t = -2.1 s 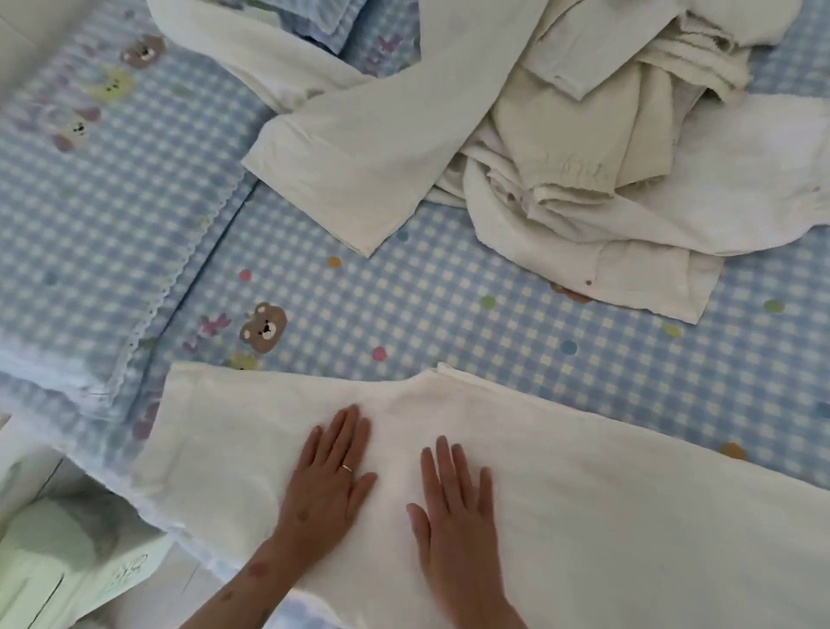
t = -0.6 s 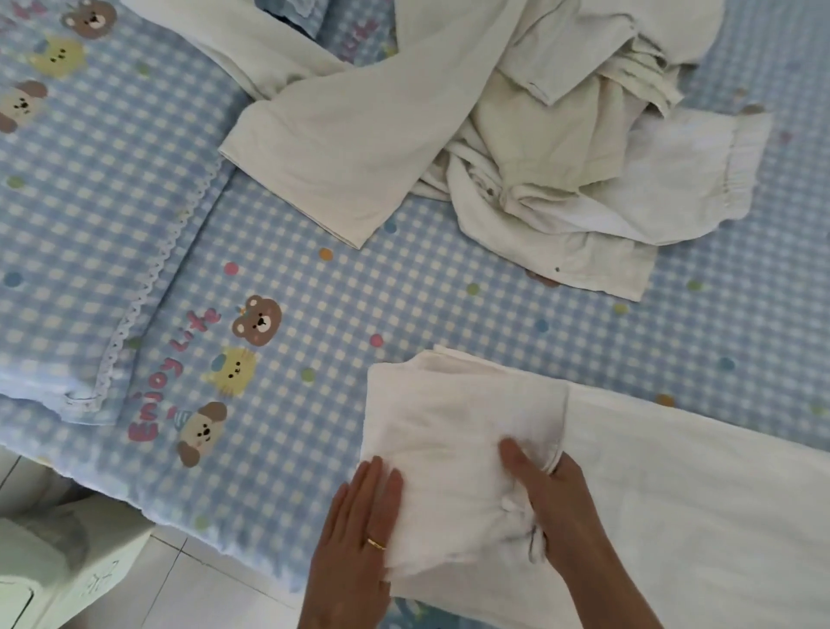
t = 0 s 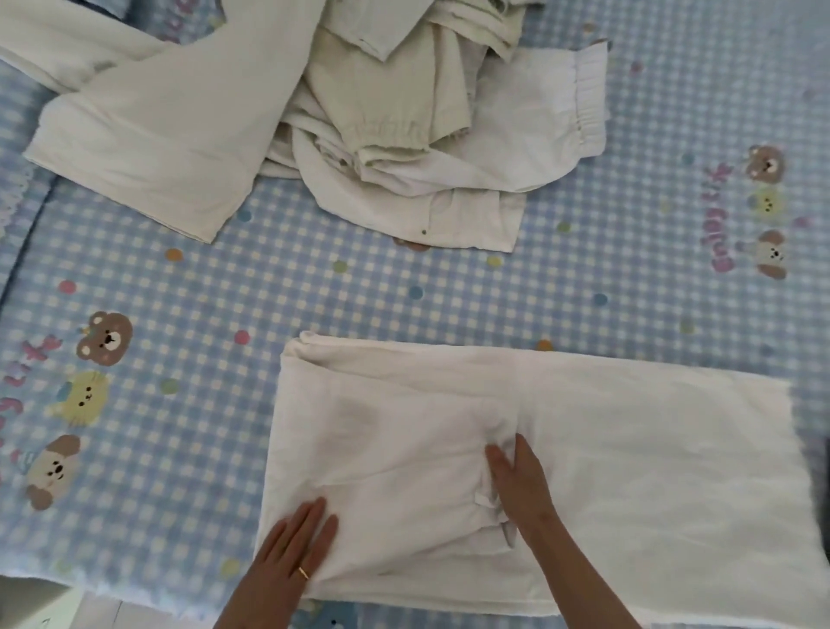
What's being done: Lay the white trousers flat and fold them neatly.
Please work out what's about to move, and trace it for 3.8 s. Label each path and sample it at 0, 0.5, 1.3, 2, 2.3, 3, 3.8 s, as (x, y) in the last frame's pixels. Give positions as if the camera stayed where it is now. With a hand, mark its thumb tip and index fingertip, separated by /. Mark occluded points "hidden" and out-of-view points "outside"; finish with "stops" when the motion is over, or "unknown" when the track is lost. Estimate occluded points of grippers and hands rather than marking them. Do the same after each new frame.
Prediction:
white trousers: (538, 473) (530, 475) (628, 484) (520, 469) (429, 475) (394, 462) outside
left hand: (303, 544)/(334, 499) (371, 437)/(360, 394) (760, 390)/(764, 368) (489, 327)/(533, 332) (331, 340)/(364, 347) (299, 463)/(263, 410) outside
right hand: (491, 443)/(496, 432) (467, 468)/(483, 427) (812, 550)/(802, 535) (546, 571)/(591, 495) (345, 541)/(393, 476) (501, 460)/(537, 439) outside

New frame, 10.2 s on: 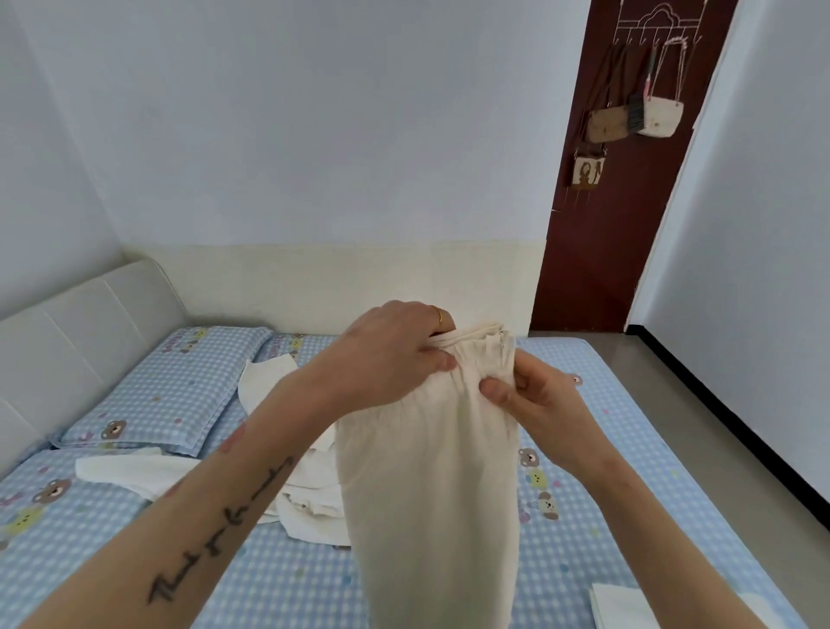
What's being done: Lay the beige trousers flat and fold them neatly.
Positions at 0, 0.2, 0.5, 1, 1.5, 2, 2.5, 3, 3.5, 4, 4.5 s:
beige trousers: (428, 486) (482, 488) (511, 480) (344, 588) outside outside outside outside outside outside outside
left hand: (458, 353)/(433, 357) (495, 347)/(470, 360) (451, 334)/(449, 346) (260, 516)/(256, 531) outside outside (281, 621)/(282, 616) (359, 626)/(349, 610) outside outside outside
right hand: (481, 375)/(483, 378) (540, 358)/(530, 382) (501, 320)/(523, 353) (299, 480)/(324, 492) (170, 618)/(178, 623) (240, 622)/(254, 604) (430, 584)/(425, 575) (412, 612)/(413, 584) (461, 620)/(473, 606) outside outside

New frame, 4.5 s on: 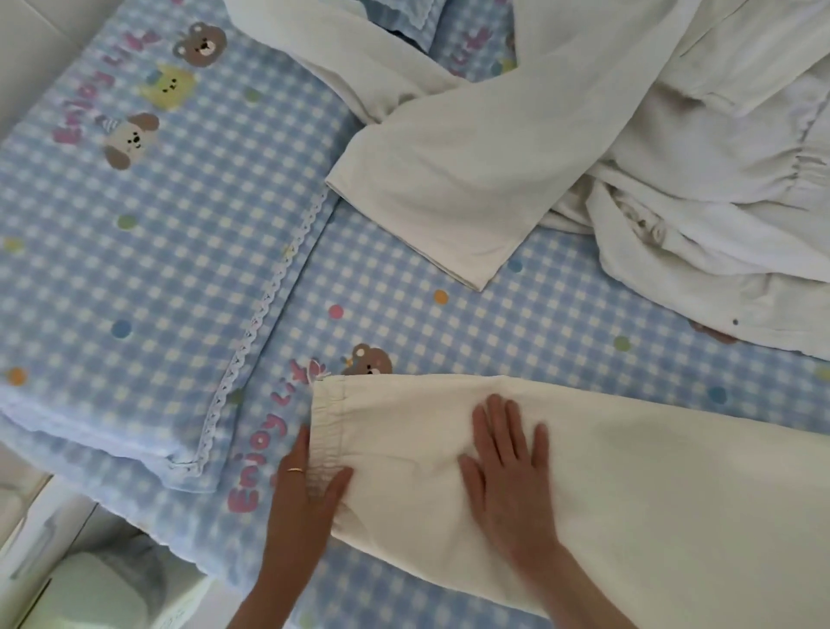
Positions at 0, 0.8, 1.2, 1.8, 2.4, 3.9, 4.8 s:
beige trousers: (584, 493) (757, 541) (743, 544) (741, 554) (691, 527) (594, 504) outside
left hand: (344, 465)/(313, 428) (515, 575)/(546, 502) (563, 586)/(593, 549) (622, 474)/(601, 419) outside (578, 501)/(532, 424) outside
right hand: (471, 456)/(482, 411) (719, 500)/(711, 491) (745, 527)/(745, 501) (686, 512)/(703, 466) outside (756, 535)/(799, 512) outside

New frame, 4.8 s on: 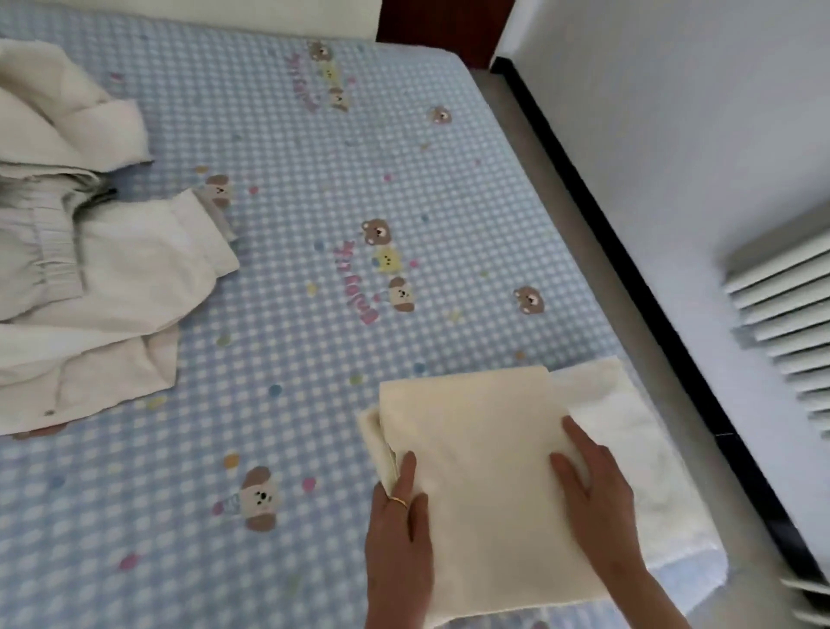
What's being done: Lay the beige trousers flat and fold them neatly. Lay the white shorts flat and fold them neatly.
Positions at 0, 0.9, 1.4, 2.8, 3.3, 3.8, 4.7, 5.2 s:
beige trousers: (490, 486) (544, 485) (548, 429) stops
white shorts: (36, 246) (36, 246) (36, 246) outside outside outside hidden outside
left hand: (417, 493)/(400, 443) (560, 484)/(520, 433) (268, 509)/(262, 490) outside outside unknown
right hand: (558, 458)/(566, 421) (578, 431)/(589, 400) (397, 438)/(408, 407) outside outside outside unknown

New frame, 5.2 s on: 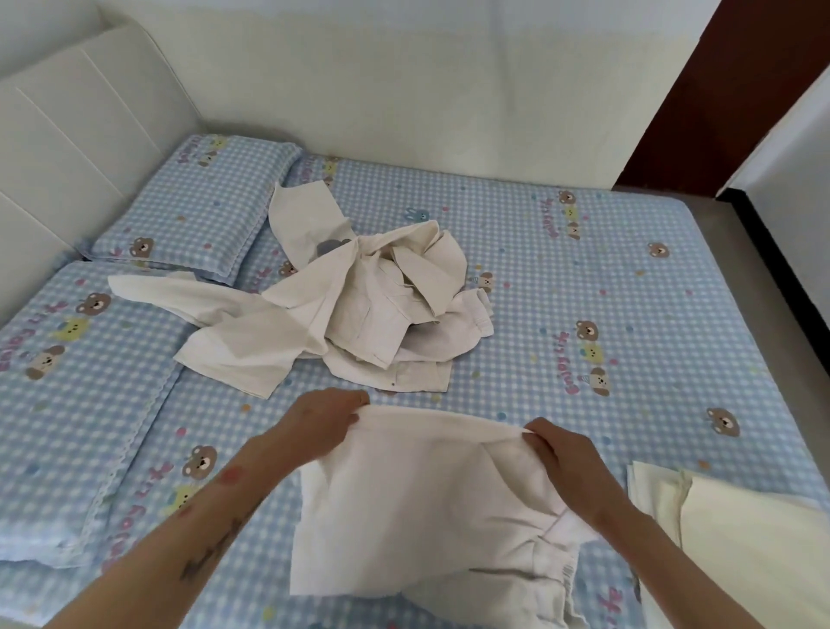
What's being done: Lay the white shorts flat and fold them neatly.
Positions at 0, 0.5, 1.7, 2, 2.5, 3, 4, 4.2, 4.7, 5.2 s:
white shorts: (434, 512) (448, 406) (456, 436) (458, 446) (453, 469) (455, 501) (456, 464) (464, 450) (472, 428) (477, 433)
left hand: (354, 401)/(365, 395) (396, 357)/(404, 341) (409, 496)/(408, 475) (398, 506)/(394, 502) (368, 542)/(356, 535) (355, 621)/(347, 600) (390, 439)/(391, 440) (392, 407)/(393, 400) (439, 356)/(444, 354) (419, 396)/(413, 401)
right hand: (529, 434)/(531, 451) (518, 354)/(516, 352) (552, 525)/(529, 507) (558, 545)/(532, 516) (566, 587)/(532, 545) (534, 604)/(509, 552) (532, 457)/(537, 438) (545, 439)/(548, 435) (535, 415)/(540, 420) (541, 444)/(541, 435)

